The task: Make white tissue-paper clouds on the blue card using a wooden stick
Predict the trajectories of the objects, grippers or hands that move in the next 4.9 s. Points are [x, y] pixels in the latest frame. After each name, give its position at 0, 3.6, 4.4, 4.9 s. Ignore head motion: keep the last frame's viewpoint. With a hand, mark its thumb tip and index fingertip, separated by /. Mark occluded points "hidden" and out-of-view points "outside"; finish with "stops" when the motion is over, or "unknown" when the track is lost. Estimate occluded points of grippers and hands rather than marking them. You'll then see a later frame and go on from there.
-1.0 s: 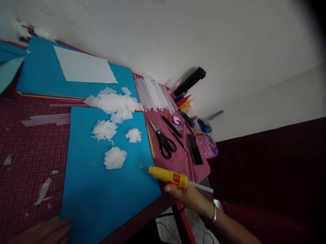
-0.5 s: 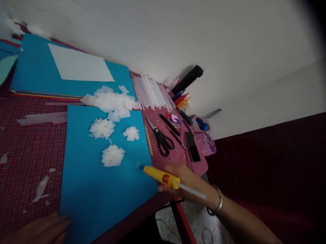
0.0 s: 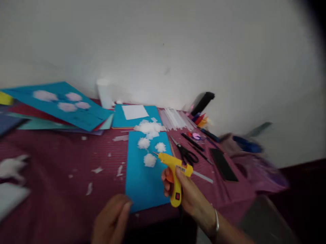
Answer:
flat wooden stick: [171, 151] [171, 151] [171, 151] [180, 137]
left hand: [130, 208]/[135, 206] [122, 140]/[121, 140] stops
right hand: [175, 167]/[166, 176] [178, 151]/[172, 144] [177, 151]/[173, 146] [182, 146]/[177, 144]

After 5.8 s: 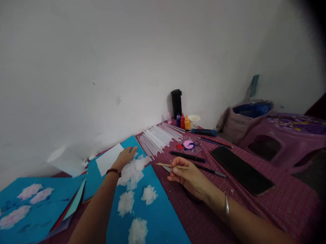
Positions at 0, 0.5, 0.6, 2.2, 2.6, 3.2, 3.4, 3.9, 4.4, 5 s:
flat wooden stick: [169, 166] [166, 174] [166, 174] [122, 148] [123, 143] [130, 140] [131, 142] [140, 175] [170, 174] [153, 177]
small bunch of white tissue squares: hidden hidden [145, 160] [116, 162] [111, 161] hidden hidden hidden hidden hidden
white tissue square: hidden hidden hidden hidden hidden [118, 147] [119, 152] [126, 221] [150, 217] [153, 212]
left hand: [137, 151]/[135, 148] [148, 160]/[143, 157] [147, 159]/[145, 158] [122, 146]/[124, 144] unknown
right hand: [172, 170]/[174, 167] [168, 178]/[169, 174] [168, 178]/[169, 175] [104, 148]/[107, 151] [110, 154]/[111, 150] [118, 148]/[120, 145] [118, 152]/[121, 148] [128, 207]/[130, 199] [166, 214]/[168, 200] [162, 209]/[158, 211]

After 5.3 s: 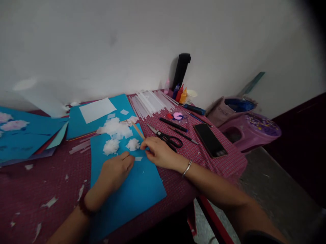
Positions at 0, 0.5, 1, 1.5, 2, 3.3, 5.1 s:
flat wooden stick: [141, 134] [150, 136] [148, 145] [148, 145] [147, 146] [149, 145] [106, 175]
white tissue square: [139, 159] [138, 163] [141, 164] [141, 164] [141, 167] [142, 164] [105, 170]
left hand: [132, 160]/[132, 164] [133, 167]/[134, 171] [134, 171]/[136, 176] [133, 172]/[136, 175] [135, 170]/[138, 175] [137, 165]/[137, 170] [98, 170]/[96, 180]
right hand: [148, 152]/[142, 151] [155, 132]/[147, 138] [147, 137]/[147, 143] [148, 137]/[147, 144] [146, 138]/[146, 145] [150, 137]/[148, 144] [98, 190]/[102, 183]

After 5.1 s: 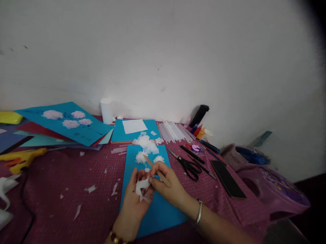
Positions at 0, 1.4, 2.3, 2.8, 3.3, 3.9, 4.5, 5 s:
flat wooden stick: [156, 170] [170, 170] [178, 168] [187, 163] [187, 169] [184, 168] [185, 170] [184, 167]
small bunch of white tissue squares: [143, 189] [141, 184] hidden hidden [158, 179] [161, 177] [159, 177] [162, 174]
white tissue square: hidden [163, 181] [175, 175] [169, 179] [169, 179] [176, 177] [175, 177] [172, 175]
left hand: [140, 168]/[142, 174] [153, 183]/[150, 181] [168, 177]/[166, 180] [164, 179]/[161, 181] [165, 180]/[163, 183] [168, 180]/[165, 182] [164, 178]/[162, 181] [170, 162]/[168, 168]
right hand: [150, 179]/[153, 176] [166, 180]/[167, 177] [177, 174]/[175, 172] [184, 164]/[180, 162] [183, 166]/[182, 172] [179, 166]/[179, 172] [182, 164]/[183, 171] [181, 164]/[181, 170]

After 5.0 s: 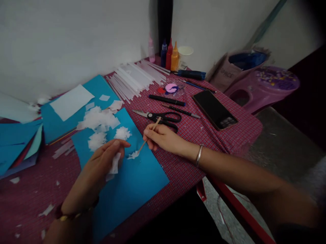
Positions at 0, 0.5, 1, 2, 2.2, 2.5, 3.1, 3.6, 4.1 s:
flat wooden stick: [149, 134] [142, 162] [140, 160] [159, 150] [157, 152] [157, 151] [172, 142] [163, 153] [158, 154]
small bunch of white tissue squares: [114, 165] [119, 177] [113, 195] hidden hidden hidden [129, 163] hidden hidden
white tissue square: hidden hidden [130, 173] [146, 155] [146, 157] [144, 157] [146, 149] [147, 160] [145, 159]
left hand: [121, 143]/[128, 147] [103, 159]/[124, 152] [128, 171]/[124, 175] [143, 155]/[137, 161] [142, 155]/[136, 160] [140, 156]/[134, 162] [144, 151]/[140, 158] [140, 160]/[136, 166] [138, 158]/[133, 165]
right hand: [145, 131]/[147, 140] [125, 173]/[132, 164] [137, 172]/[140, 166] [157, 136]/[161, 155] [154, 139]/[158, 156] [153, 138]/[157, 156] [162, 130]/[167, 149] [158, 141]/[164, 158] [152, 144]/[157, 158]

